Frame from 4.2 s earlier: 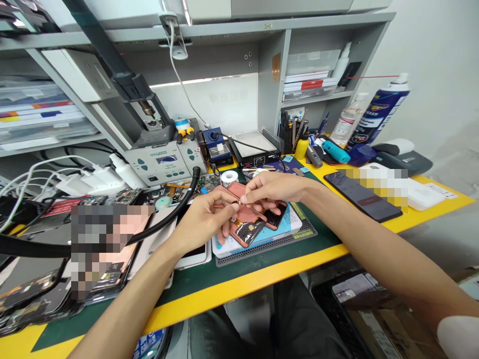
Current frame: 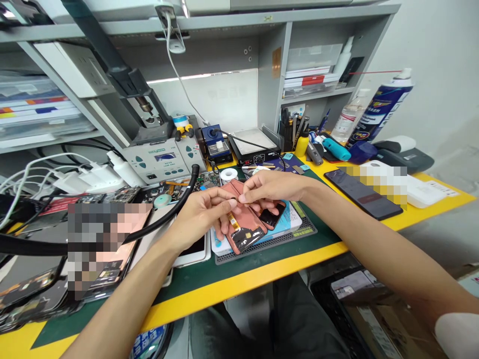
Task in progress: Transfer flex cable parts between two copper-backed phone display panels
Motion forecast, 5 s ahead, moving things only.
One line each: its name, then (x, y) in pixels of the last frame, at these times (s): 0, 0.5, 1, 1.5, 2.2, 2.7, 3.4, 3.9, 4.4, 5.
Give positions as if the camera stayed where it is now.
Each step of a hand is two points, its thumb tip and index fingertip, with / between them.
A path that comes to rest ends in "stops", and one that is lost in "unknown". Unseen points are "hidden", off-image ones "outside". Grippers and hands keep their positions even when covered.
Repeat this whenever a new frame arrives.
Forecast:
left hand: (241, 203)/(238, 205) (239, 203)/(237, 203) (239, 204)/(238, 203) (239, 203)/(237, 202) (242, 204)/(238, 206) (244, 205)/(240, 206) (246, 209)/(243, 206) stops

